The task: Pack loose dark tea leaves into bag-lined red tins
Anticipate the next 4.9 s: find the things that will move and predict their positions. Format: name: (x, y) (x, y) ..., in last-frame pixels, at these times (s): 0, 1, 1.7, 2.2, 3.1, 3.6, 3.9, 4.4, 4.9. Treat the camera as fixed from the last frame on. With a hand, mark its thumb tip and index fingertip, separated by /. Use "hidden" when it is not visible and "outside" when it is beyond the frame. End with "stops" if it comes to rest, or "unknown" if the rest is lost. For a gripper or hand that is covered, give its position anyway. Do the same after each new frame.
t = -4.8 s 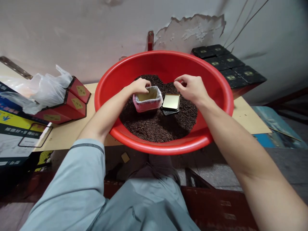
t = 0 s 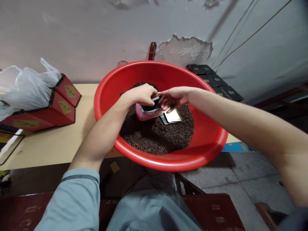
black tin lid with gold inside: (154, 103) (162, 87) (142, 110) (132, 121) (147, 125) (157, 128) (155, 118) (153, 100) (154, 98)
left hand: (151, 104)/(154, 102) (163, 70)/(161, 71) (144, 76)/(144, 81) (145, 81)/(146, 84) (142, 87)/(144, 89) (144, 92)/(147, 92) (144, 92)/(147, 93) (149, 94)/(151, 95) (151, 99)/(156, 98)
right hand: (156, 93)/(159, 101) (160, 93)/(158, 85) (137, 124)/(132, 120) (140, 128)/(135, 124) (142, 136)/(133, 130) (163, 129)/(151, 126) unknown

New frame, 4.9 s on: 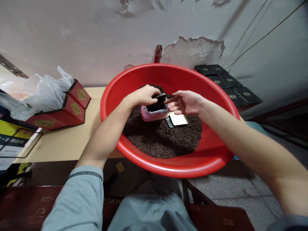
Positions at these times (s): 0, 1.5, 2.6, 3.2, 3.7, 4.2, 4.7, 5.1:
bag-lined red tin: (154, 112) (164, 115) (161, 120) (168, 125) (156, 104) (155, 95) (164, 118) (162, 131)
black tin lid with gold inside: (158, 101) (176, 103) stops
left hand: (155, 102)/(160, 101) (152, 106)/(152, 105) (156, 115)/(153, 116) (162, 118)/(160, 118) (145, 96)/(144, 96) (145, 88)/(144, 84) (158, 110)/(161, 108) (163, 132)/(164, 127)
right hand: (172, 97)/(165, 102) (185, 108)/(182, 106) (160, 122)/(157, 124) unknown

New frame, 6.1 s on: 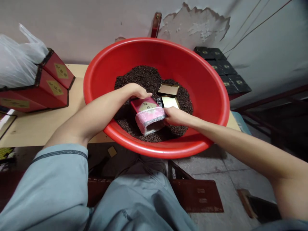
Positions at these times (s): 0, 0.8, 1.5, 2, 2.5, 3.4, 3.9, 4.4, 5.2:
bag-lined red tin: (148, 114) (142, 110) (142, 111) (144, 111) (142, 110) (160, 87) (148, 94) (139, 100) (142, 103)
black tin lid with gold inside: (168, 89) (168, 89) (166, 79) stops
black tin lid with gold inside: (170, 103) (170, 103) (164, 88) (164, 90) stops
black tin lid: (160, 102) (158, 93) (157, 87) stops
left hand: (153, 97)/(142, 99) (145, 98)/(139, 90) (146, 116)/(152, 94) (146, 122)/(147, 95) (140, 124)/(149, 97) (157, 106)/(155, 69) unknown
right hand: (166, 121)/(161, 120) (170, 110)/(167, 105) (166, 93)/(169, 89) unknown

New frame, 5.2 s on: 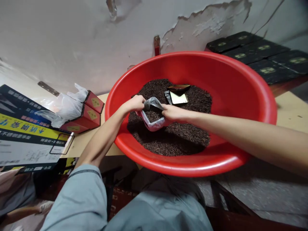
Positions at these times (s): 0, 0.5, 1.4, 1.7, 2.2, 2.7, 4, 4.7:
left hand: (140, 107)/(146, 109) (139, 112)/(142, 114) (143, 92)/(141, 96) (140, 99)/(136, 102) (141, 102)/(139, 103) (139, 104)/(138, 104) (137, 105)/(136, 105) (141, 104)/(137, 106)
right hand: (161, 115)/(153, 111) (164, 117)/(158, 116) (177, 104)/(193, 96) (177, 105)/(191, 101) (162, 118)/(165, 111) (155, 98)/(159, 96) (161, 123)/(163, 121) (179, 146)/(167, 141)

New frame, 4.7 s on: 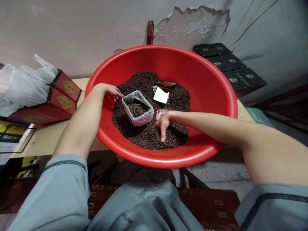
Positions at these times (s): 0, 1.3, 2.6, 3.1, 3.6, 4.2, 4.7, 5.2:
left hand: (129, 97)/(123, 99) (125, 96)/(124, 96) (127, 102)/(126, 96) (139, 105)/(134, 101) (132, 112)/(130, 110) (135, 94)/(140, 85) (132, 93)/(139, 79) (132, 113)/(146, 92)
right hand: (166, 141)/(153, 136) (137, 98)/(131, 92) (142, 107)/(137, 111) (161, 120)/(161, 114) (151, 141)/(151, 129) (143, 74)/(144, 83) (134, 97)/(133, 91) (141, 120)/(134, 102)

